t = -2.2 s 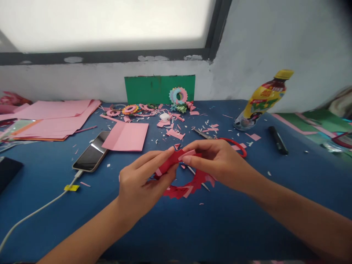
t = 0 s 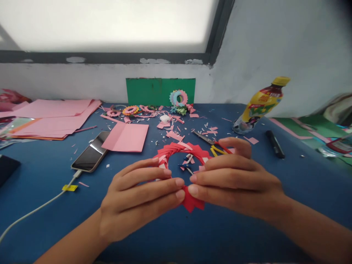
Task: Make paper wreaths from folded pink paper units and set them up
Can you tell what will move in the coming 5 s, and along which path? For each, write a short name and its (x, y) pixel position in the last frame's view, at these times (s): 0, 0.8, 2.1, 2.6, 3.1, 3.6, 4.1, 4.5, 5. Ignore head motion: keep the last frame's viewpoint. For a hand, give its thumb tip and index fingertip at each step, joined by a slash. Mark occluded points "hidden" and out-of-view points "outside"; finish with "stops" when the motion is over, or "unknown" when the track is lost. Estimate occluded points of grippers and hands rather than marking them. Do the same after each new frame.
red and pink paper wreath: (184, 175) (174, 172) (178, 150) (188, 160) (186, 160) (169, 137) (174, 152) (173, 155) (179, 140)
left hand: (169, 198)/(192, 201) (171, 158)/(172, 150) (172, 151)/(168, 148) (173, 157)/(174, 158) (173, 158)/(176, 158) (170, 151)/(167, 149) (165, 145)/(167, 146) (167, 147)/(169, 146) (172, 152)/(170, 154)
right hand: (199, 182)/(191, 195) (179, 157)/(177, 163) (186, 143)/(184, 146) (185, 148)/(182, 146) (182, 150)/(181, 150) (193, 134)/(187, 135) (189, 145)/(184, 147) (186, 147)/(187, 156) (192, 135)/(189, 138)

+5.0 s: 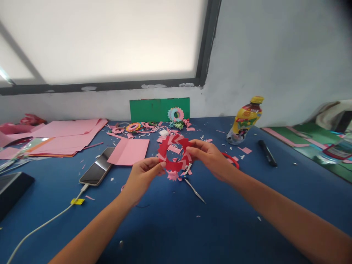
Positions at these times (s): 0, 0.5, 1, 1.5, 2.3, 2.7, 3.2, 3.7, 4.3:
red and pink paper wreath: (175, 153) (189, 173) (187, 176) (183, 159) (184, 112) (182, 109) (181, 113) (179, 114) (177, 116)
left hand: (169, 163)/(168, 165) (178, 174)/(180, 173) (177, 175)/(176, 175) (174, 162)/(177, 166) (171, 140)/(177, 147) (174, 140)/(177, 144) (175, 129)/(178, 130) (176, 131)/(178, 132) (158, 124)/(160, 125)
right hand: (185, 148)/(184, 150) (178, 168)/(179, 161) (178, 168)/(177, 161) (200, 134)/(185, 142) (188, 108)/(189, 107) (185, 107)/(186, 105) (185, 110)/(186, 109) unknown

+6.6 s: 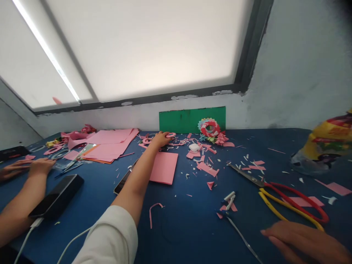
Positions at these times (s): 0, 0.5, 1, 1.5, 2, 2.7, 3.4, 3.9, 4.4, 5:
green and pink paper wreath: (168, 136) (170, 137) (178, 139) (167, 132) (168, 135) (167, 133) (167, 133) hidden hidden hidden
left hand: (169, 138)/(168, 135) (171, 137)/(169, 133) (182, 139)/(182, 135) (170, 132)/(169, 129) (170, 137)/(169, 133) (168, 136)/(168, 132) (169, 136)/(169, 133) (173, 136)/(172, 135) stops

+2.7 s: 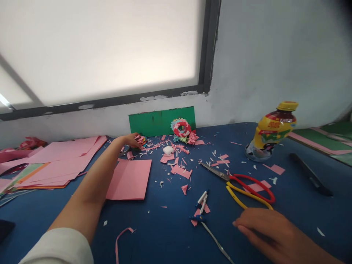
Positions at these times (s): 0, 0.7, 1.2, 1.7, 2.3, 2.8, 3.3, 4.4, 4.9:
left hand: (141, 142)/(141, 138) (142, 142)/(142, 138) (146, 142)/(145, 140) (145, 143)/(145, 141) (146, 143)/(144, 142) (139, 133)/(136, 130) unknown
right hand: (244, 226)/(235, 228) (242, 228)/(235, 232) (247, 230)/(239, 234) (253, 234)/(243, 236) (257, 235)/(248, 240) (258, 240)/(251, 247) outside (252, 243)/(245, 248) (248, 244)/(241, 248)

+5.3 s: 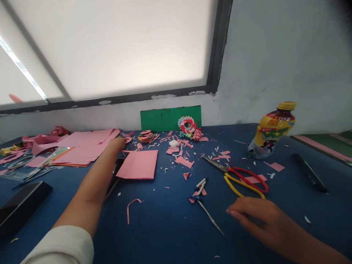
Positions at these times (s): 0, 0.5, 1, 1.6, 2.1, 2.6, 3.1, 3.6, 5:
pink paper wreath: (128, 139) (125, 141) (127, 136) (147, 130) (146, 131) (147, 133) (149, 134) (149, 135) (145, 134)
left hand: (129, 143)/(128, 140) (126, 144)/(124, 141) (131, 138)/(131, 135) (147, 132)/(146, 130) (149, 128)/(146, 127) (153, 137)/(150, 132) (153, 141)/(151, 133) (152, 137)/(151, 134) (139, 136)/(138, 134)

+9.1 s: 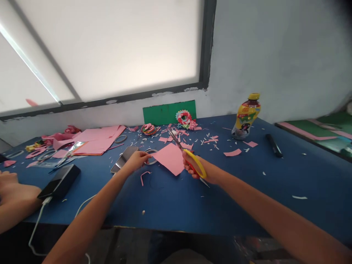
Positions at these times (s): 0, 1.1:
folded pink paper sheet: (170, 158) (160, 148)
red and yellow handled scissors: (184, 152) (180, 172)
left hand: (153, 155)/(151, 161) (162, 139)/(159, 149)
right hand: (181, 153)/(186, 164) (187, 174)/(178, 181)

